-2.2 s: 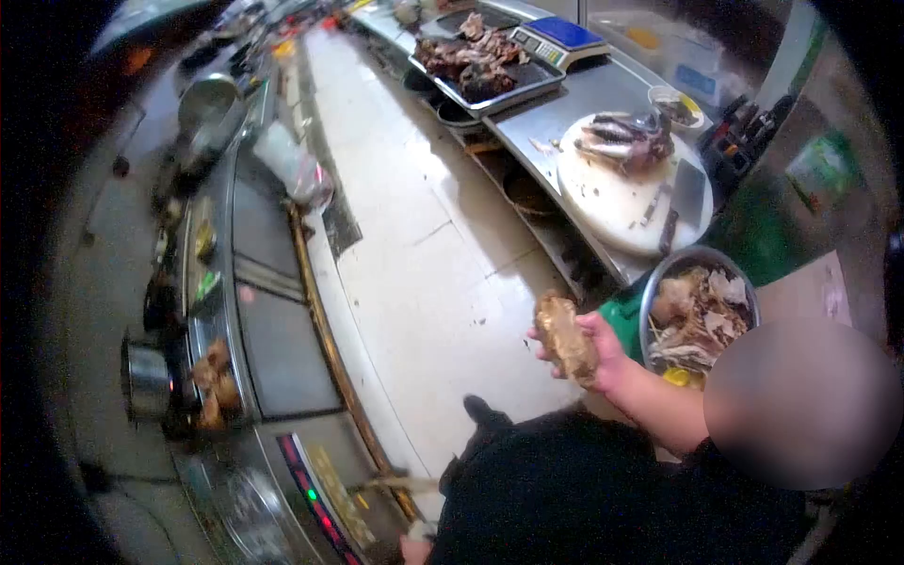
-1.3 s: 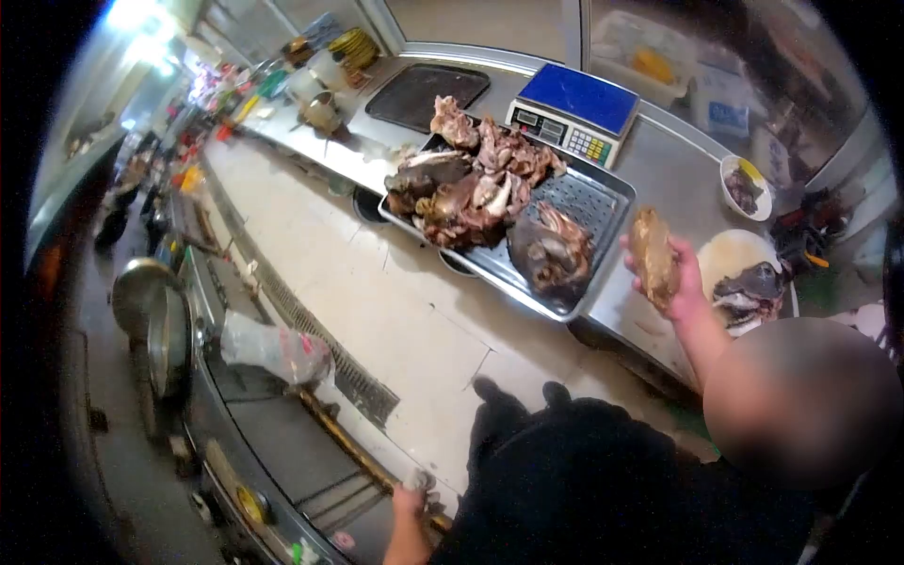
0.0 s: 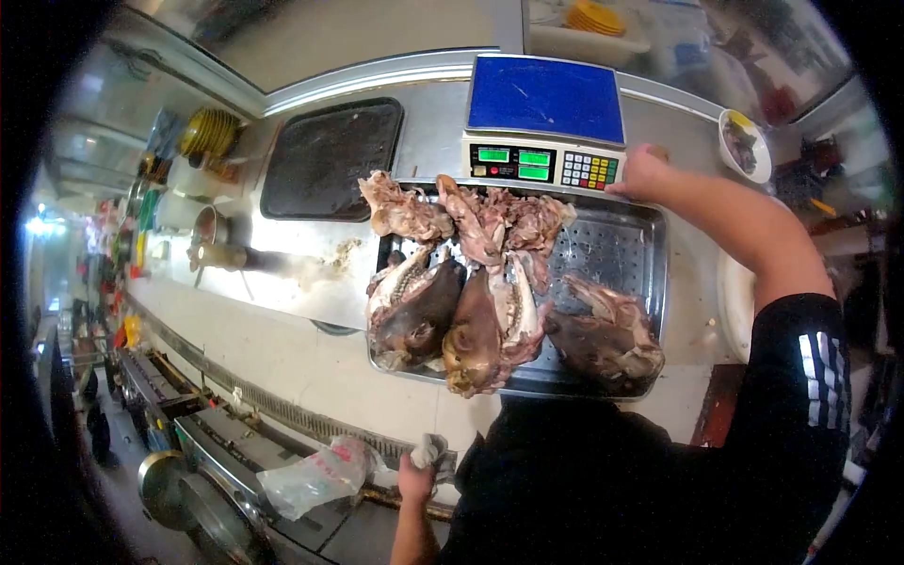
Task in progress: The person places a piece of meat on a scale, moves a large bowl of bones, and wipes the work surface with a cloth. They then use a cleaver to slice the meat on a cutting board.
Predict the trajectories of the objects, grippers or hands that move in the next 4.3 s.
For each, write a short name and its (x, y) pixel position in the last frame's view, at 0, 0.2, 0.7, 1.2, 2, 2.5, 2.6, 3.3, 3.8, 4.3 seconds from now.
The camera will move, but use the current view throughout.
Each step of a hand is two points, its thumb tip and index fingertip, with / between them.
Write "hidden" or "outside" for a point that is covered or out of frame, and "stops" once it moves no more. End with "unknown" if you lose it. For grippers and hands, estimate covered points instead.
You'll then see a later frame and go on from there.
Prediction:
piece of cooked brown meat: (654, 153) (636, 138) (581, 99) (550, 86) (559, 80) stops
grey wiping cloth: (428, 452) (431, 449) (435, 467) (434, 470) (430, 419) (433, 426) (432, 442) (453, 425) (572, 462) (708, 419)
left hand: (431, 467)/(416, 455) (433, 462)/(416, 447) (440, 480)/(423, 470) (440, 482)/(423, 472) (433, 432)/(417, 415) (433, 439)/(416, 419) (429, 450)/(413, 432) (457, 441)/(441, 423) (573, 479)/(561, 462) (703, 437)/(700, 417)
right hand: (614, 193)/(634, 177) (630, 195)/(635, 174) (576, 109)/(580, 85) (552, 98)/(558, 65) (676, 381)/(688, 367) (650, 387)/(671, 353) (652, 385)/(672, 352) (657, 391)/(668, 356) (698, 467)/(698, 465) (688, 501)/(688, 502)

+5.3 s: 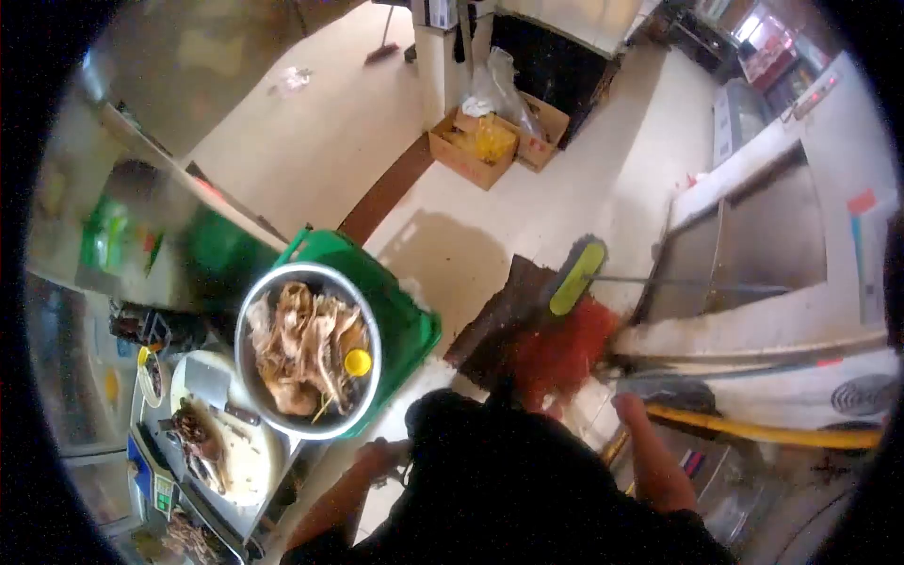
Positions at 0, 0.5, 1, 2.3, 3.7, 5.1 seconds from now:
grey wiping cloth: (395, 466) (406, 276) (439, 74) (282, 117) (267, 207) (600, 374)
left hand: (402, 464)/(402, 454) (458, 264)/(450, 239) (428, 87)/(418, 58) (285, 126)/(254, 132) (294, 202)/(252, 233) (607, 361)/(612, 372)
right hand: (617, 403)/(617, 405) (610, 306)/(614, 308) (612, 211)/(609, 211) outside (188, 92)/(163, 101) (429, 357)/(418, 368)

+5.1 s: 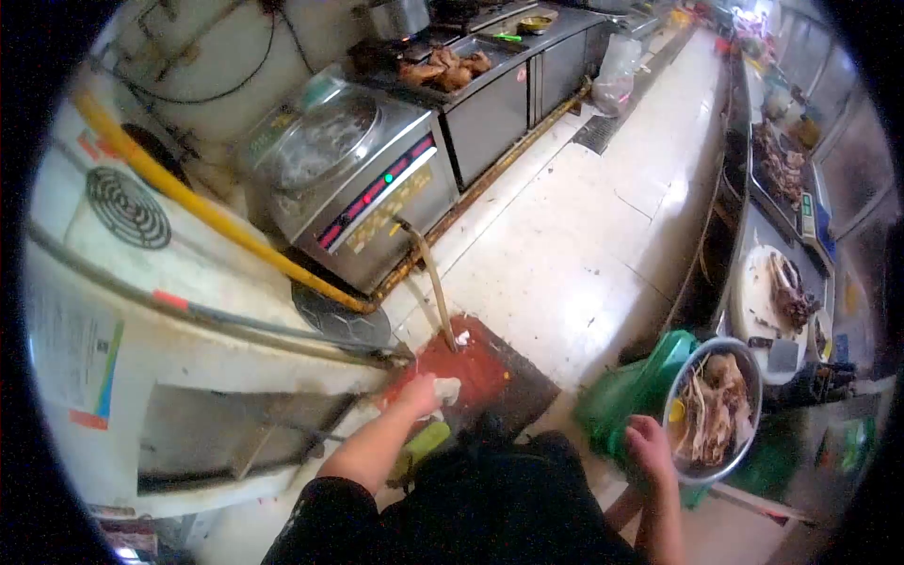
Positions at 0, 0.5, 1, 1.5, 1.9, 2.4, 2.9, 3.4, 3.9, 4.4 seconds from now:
grey wiping cloth: (446, 388) (573, 295) (664, 214) (713, 162) (710, 173) (691, 166) (705, 164) (699, 168) (698, 168) (713, 177)
cooked sheep head: (791, 291) (791, 291) (791, 291) (791, 291) (791, 291) (805, 314) (803, 317) (802, 322) (812, 311) (812, 311)
left hand: (439, 402)/(432, 387) (479, 272)/(470, 268) (512, 184)/(512, 181) (709, 154)/(714, 153) (708, 168)/(708, 167) (687, 160)/(688, 157) (703, 161)/(702, 159) (697, 163)/(698, 162) (697, 164)/(698, 163) (711, 174)/(711, 169)
right hand: (628, 432)/(633, 420) (651, 283)/(650, 278) (699, 187)/(700, 194) (769, 241)/(761, 244) (780, 277)/(774, 273) (795, 295)/(792, 296) (799, 321)/(794, 334) (800, 349)/(798, 352) (799, 346)/(797, 352) (786, 316)/(787, 326)

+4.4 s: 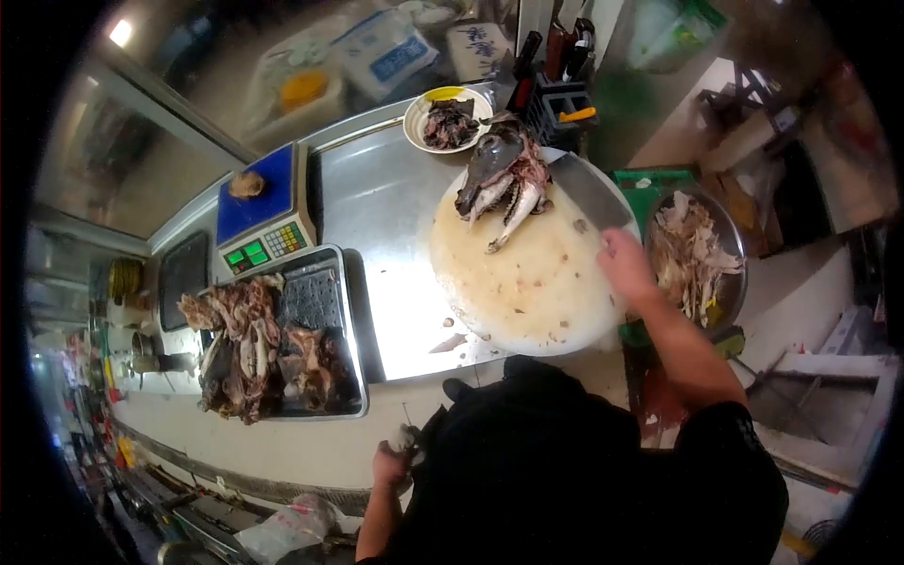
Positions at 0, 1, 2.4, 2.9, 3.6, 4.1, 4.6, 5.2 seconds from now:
steel cleaver: (590, 194) (598, 196) (633, 267) (552, 276) (502, 280) (487, 271) (593, 232) (551, 283)
right hand: (602, 248)/(605, 235) (622, 251)/(624, 220) (624, 317)/(629, 296) (593, 325)/(593, 299) (571, 286)/(551, 268) (558, 274)/(534, 257) (629, 267)/(619, 243) (612, 308)/(600, 285)

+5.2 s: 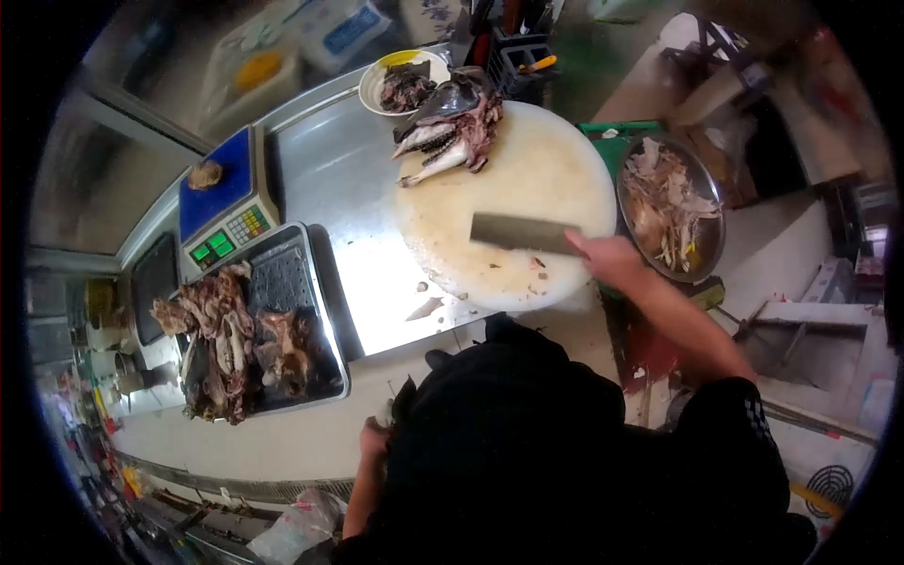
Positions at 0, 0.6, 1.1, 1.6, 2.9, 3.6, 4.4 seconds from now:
grey wiping cloth: (388, 421) (381, 423) (365, 424) (366, 434) (377, 421) (384, 398) (380, 402)
steel cleaver: (524, 234) (598, 265) (556, 243) (476, 252) (547, 233) (708, 201) (447, 290)
left hand: (395, 427)/(381, 422) (383, 435)/(369, 426) (371, 437)/(360, 427) (372, 444)/(363, 437) (388, 430)/(372, 424) (384, 407)/(377, 401) (393, 414)/(372, 407)
right hand: (590, 255)/(575, 233) (600, 314)/(605, 326) (547, 312)/(554, 295) (500, 315)/(501, 304) (557, 287)/(580, 263) (706, 239)/(690, 252) (485, 331)/(485, 299)

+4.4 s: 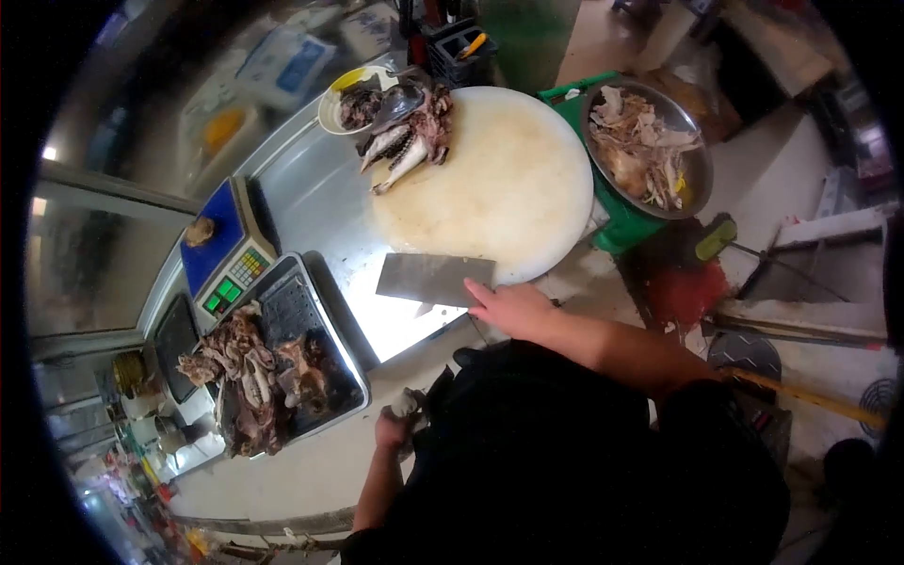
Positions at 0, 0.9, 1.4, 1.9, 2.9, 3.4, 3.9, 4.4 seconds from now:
grey wiping cloth: (405, 405) (414, 414) (413, 409) (417, 430) (418, 421) (416, 406) (418, 411) (443, 372)
steel cleaver: (435, 280) (614, 126) (540, 208) (433, 242) (536, 158) (675, 152) (706, 137) (688, 124)
left hand: (419, 414)/(399, 412) (421, 421)/(403, 419) (424, 419)/(407, 417) (424, 439)/(408, 438) (428, 430)/(408, 430) (424, 414)/(413, 409) (428, 418)/(406, 414) (444, 412)/(427, 412)
right hand: (480, 311)/(475, 280) (613, 173)/(628, 160) (582, 261)/(585, 234) (472, 277)/(472, 244) (544, 199)/(563, 178) (682, 189)/(669, 207) (704, 173)/(705, 180) (700, 156)/(701, 162)

